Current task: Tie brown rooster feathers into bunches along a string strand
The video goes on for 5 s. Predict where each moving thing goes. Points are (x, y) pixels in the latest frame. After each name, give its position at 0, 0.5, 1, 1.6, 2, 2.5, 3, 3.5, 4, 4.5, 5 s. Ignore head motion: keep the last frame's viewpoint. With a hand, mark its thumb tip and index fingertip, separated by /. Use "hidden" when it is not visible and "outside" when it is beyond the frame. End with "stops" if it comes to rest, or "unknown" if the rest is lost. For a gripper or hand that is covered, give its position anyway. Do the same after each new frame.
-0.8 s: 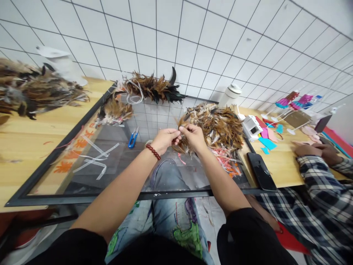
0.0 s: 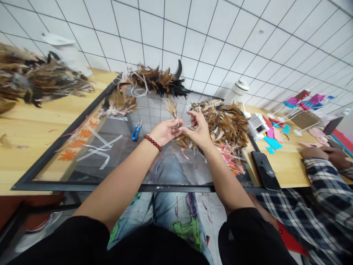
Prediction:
small bunch of brown feathers: (173, 111) (156, 102) (173, 110) (179, 118) (165, 104) (182, 120) (171, 105) (174, 111) (174, 110) (179, 112) (173, 111)
single brown and white feather: hidden hidden hidden hidden (177, 133) (188, 126) (188, 118) (187, 121) (189, 120) (189, 117) (189, 123)
left hand: (180, 121)/(181, 121) (168, 110)/(167, 111) (179, 119)/(177, 122) (183, 125)/(179, 127) (175, 114)/(172, 117) (184, 125)/(179, 129) (176, 116)/(172, 118) (183, 120)/(180, 124) (182, 120)/(179, 123) (185, 121)/(181, 125) (180, 120)/(178, 122)
right hand: (181, 127)/(187, 113) (184, 132)/(181, 133) (188, 126)/(183, 126) (188, 125)/(184, 121) (182, 140)/(182, 141) (189, 126)/(191, 128) (193, 122)/(196, 126) (192, 118)/(190, 119) (193, 116)/(195, 124) (188, 120)/(190, 126) (189, 118)/(194, 126)

